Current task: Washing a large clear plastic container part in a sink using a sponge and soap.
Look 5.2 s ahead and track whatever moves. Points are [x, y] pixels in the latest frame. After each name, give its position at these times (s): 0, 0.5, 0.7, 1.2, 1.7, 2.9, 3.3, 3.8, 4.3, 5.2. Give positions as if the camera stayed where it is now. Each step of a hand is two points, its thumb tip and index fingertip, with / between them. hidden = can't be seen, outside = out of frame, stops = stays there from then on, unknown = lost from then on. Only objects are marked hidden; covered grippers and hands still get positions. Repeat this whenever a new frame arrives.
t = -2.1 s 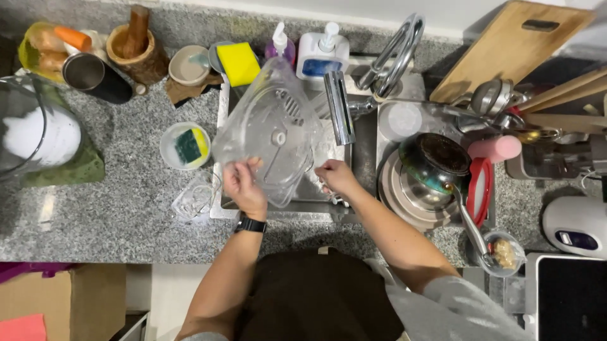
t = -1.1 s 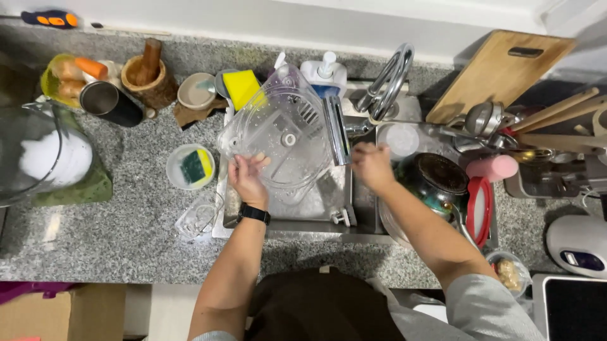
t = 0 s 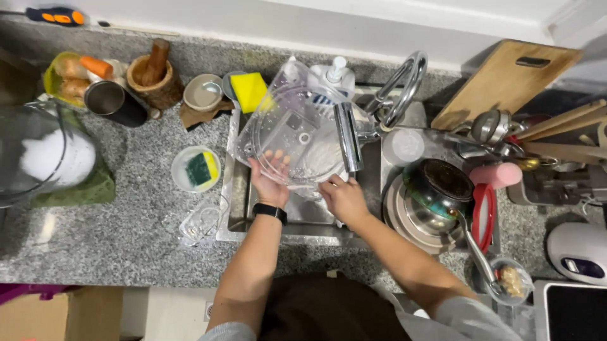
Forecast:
large clear plastic container lid: [296, 131] [296, 142] [300, 150] [318, 177] [322, 185] [298, 185] [298, 187] [289, 180] [271, 169] [252, 172]
white toothbrush: [305, 188] [269, 179] [271, 176] [282, 172] hidden hidden hidden hidden hidden [299, 195]
left hand: [247, 157]/[268, 153] [247, 165]/[272, 159] [252, 165]/[272, 163] [256, 166]/[275, 177] [263, 167]/[294, 175] [247, 171]/[263, 185] [248, 170]/[263, 184] [247, 171]/[260, 185] [267, 170]/[262, 184] [273, 167]/[255, 157]
right hand: [321, 191]/[323, 192] [279, 192]/[285, 192] [284, 189]/[288, 189] [296, 173]/[297, 175] [297, 167]/[299, 170] [322, 145]/[321, 143] [326, 124]/[328, 130] [350, 142]/[345, 150] [345, 176]/[349, 180] [307, 206]/[307, 206]

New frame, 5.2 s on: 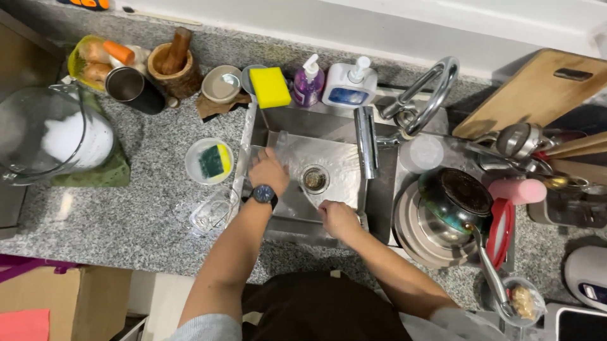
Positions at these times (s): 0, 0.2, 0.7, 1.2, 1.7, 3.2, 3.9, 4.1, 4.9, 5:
white toothbrush: [311, 198] [292, 185] [236, 24] [245, 40] stops
small clear plastic cover: [211, 214] [211, 214] [207, 213] [214, 213] [210, 220] [261, 224] [222, 240] [224, 239] [238, 223] [241, 217]
translucent oval gasket ring: hidden hidden hidden hidden hidden [258, 220] [195, 239] [190, 250] [221, 218] [223, 213]
yellow and green sponge: [214, 160] [214, 160] [214, 160] [214, 160] [214, 160] [214, 160] [206, 169] [208, 166] [199, 162] [210, 161]
chrome faucet spout: [366, 142] [366, 142] [366, 142] [366, 142] [366, 142] [366, 142] [367, 156] stops
left hand: [287, 167]/[269, 156] [275, 170]/[261, 161] [218, 216]/[209, 208] [228, 224]/[206, 201] [198, 219]/[201, 221] [241, 212]/[251, 200] [181, 239]/[195, 217] [183, 237]/[199, 216] [207, 215]/[228, 200] [211, 209]/[226, 196]
right hand: [319, 210]/[319, 210] [301, 198]/[303, 197] [262, 33]/[260, 29] [278, 217]/[284, 220] [253, 196]/[247, 190] [410, 122]/[405, 124] [218, 178]/[197, 158] [218, 176]/[202, 159] [206, 163]/[199, 156] [213, 168]/[205, 151]

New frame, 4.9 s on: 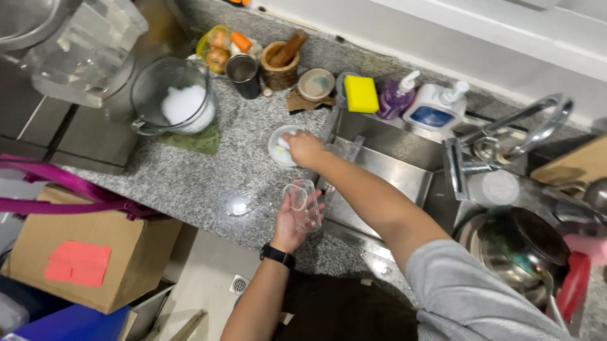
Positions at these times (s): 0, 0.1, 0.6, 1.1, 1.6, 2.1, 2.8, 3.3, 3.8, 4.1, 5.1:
small clear plastic cover: [305, 207] [310, 202] [366, 185] [378, 187] [368, 195] [368, 188] [378, 192] [384, 198] [391, 184] [393, 189] [385, 187]
translucent oval gasket ring: [296, 197] [300, 192] [328, 185] [357, 177] [370, 173] hidden hidden hidden [354, 192] hidden hidden
yellow and green sponge: [284, 145] [299, 144] [388, 175] [383, 196] [394, 174] [412, 205] [394, 208] [400, 185] [414, 194] [406, 202] [399, 206]
left hand: [286, 191]/[306, 183] [290, 187]/[306, 179] [364, 171]/[378, 174] [375, 168]/[394, 173] [368, 175]/[379, 180] [370, 182]/[365, 169] [386, 194]/[380, 180] [390, 187]/[384, 178] [354, 196]/[340, 178] [392, 199]/[386, 184] [381, 170]/[377, 179]
right hand: [290, 146]/[284, 140] [300, 150]/[296, 134] [379, 192]/[380, 176] [380, 206]/[379, 192] [390, 190]/[391, 174] [407, 212]/[411, 199] [391, 216]/[393, 204] [397, 184]/[400, 175] [415, 190]/[411, 192] [412, 195]/[404, 197] [392, 217]/[392, 206]

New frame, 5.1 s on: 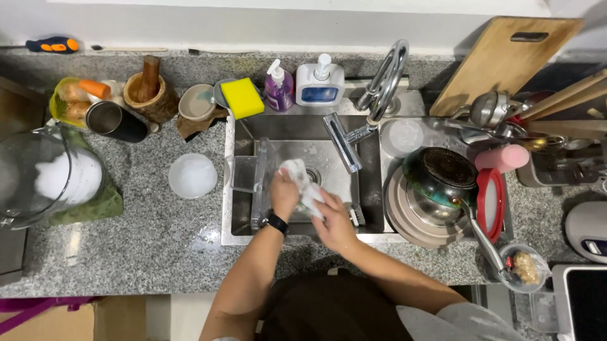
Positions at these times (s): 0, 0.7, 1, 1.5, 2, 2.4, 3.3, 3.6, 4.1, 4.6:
small clear plastic cover: [299, 182] [310, 197] [254, 212] [257, 218] [311, 202] hidden hidden hidden hidden hidden
translucent oval gasket ring: hidden hidden hidden hidden hidden [289, 193] [302, 193] [298, 202] [305, 213] [288, 200]
yellow and green sponge: [312, 198] [318, 184] [314, 195] [321, 190] [319, 197] [310, 189] [311, 193] [315, 193] [316, 196] [310, 202]
left hand: [286, 169]/[290, 176] [300, 191]/[296, 182] [238, 197]/[241, 206] [247, 207]/[251, 204] [297, 201]/[292, 198] [282, 191]/[288, 185] [295, 181]/[301, 178] [294, 192]/[291, 195] [302, 205]/[301, 208] [279, 199]/[287, 198]
right hand: [311, 211]/[307, 200] [324, 177]/[318, 178] [324, 185]/[318, 190] [330, 177]/[322, 183] [316, 201]/[313, 187] [308, 190]/[311, 181] [305, 201]/[304, 188] [317, 204]/[312, 192] [309, 206]/[307, 189] [304, 217]/[302, 202]

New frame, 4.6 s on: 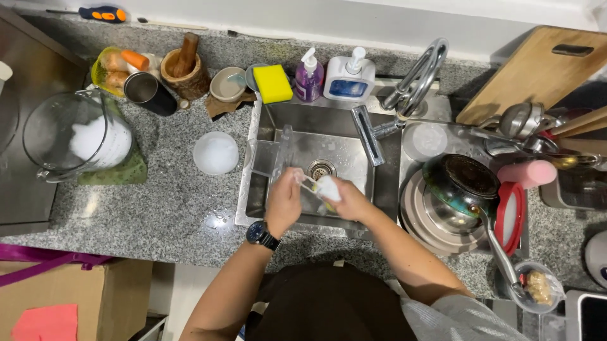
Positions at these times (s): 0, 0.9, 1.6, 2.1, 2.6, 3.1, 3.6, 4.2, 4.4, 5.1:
large clear plastic container lid: [275, 159] [275, 159] [275, 159] [274, 164] [310, 164] [300, 173] [303, 162] [295, 161] [299, 156] [304, 169]
small clear plastic cover: hidden [323, 196] [331, 186] hidden hidden hidden hidden hidden hidden hidden
translucent oval gasket ring: [308, 184] [268, 166] hidden hidden hidden hidden hidden hidden hidden hidden
yellow and green sponge: [327, 190] [332, 191] [361, 178] [327, 183] [298, 160] [307, 153] [291, 191] [298, 196] [285, 175] [323, 153]
left hand: [299, 181]/[308, 181] [266, 178]/[271, 180] [341, 207]/[341, 195] [278, 170]/[275, 168] [283, 163]/[276, 156] [275, 173]/[263, 164] [257, 175]/[248, 164] [257, 173]/[244, 164] [258, 171]/[246, 161] [261, 177]/[253, 162]
right hand: [320, 204]/[319, 189] [326, 187]/[328, 176] [362, 169]/[363, 176] [327, 176]/[336, 175] [296, 162]/[300, 155] [304, 170]/[302, 158] [292, 207]/[285, 203] [298, 206]/[293, 202] [290, 197]/[284, 190] [320, 167]/[318, 152]

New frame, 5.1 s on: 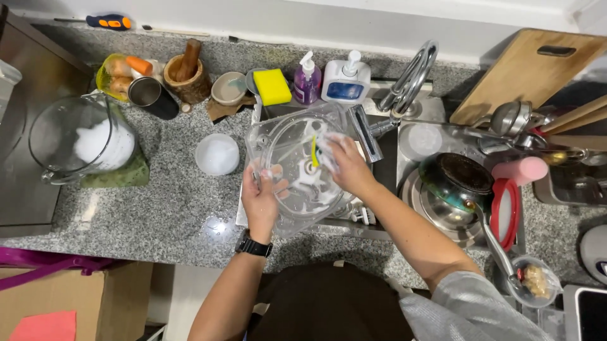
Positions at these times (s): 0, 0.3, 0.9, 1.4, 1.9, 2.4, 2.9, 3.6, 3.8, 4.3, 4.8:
large clear plastic container lid: [305, 167] [304, 171] [297, 170] [291, 163] [298, 165] [297, 164] [289, 162] [296, 172] [291, 177] [256, 149] [267, 135]
yellow and green sponge: [323, 152] [318, 157] [306, 168] [311, 180] [285, 161] [319, 149] [316, 184] [281, 142] [291, 128] [299, 146] [261, 169]
left hand: [264, 175]/[256, 161] [267, 176]/[259, 160] [274, 174]/[263, 157] [267, 176]/[252, 163] [260, 175]/[245, 165] [262, 176]/[244, 164] [259, 178]/[240, 163] [259, 181]/[241, 166] [253, 183]/[233, 169] [236, 184]/[212, 172] [240, 174]/[220, 163]
right hand: [321, 165]/[319, 151] [318, 175]/[308, 161] [307, 175]/[308, 165] [307, 164]/[307, 169] [294, 173]/[293, 161] [319, 169]/[318, 153] [319, 198]/[315, 191] [285, 156]/[281, 152] [276, 142]/[281, 142] [287, 151]/[300, 147] [260, 184]/[264, 162]

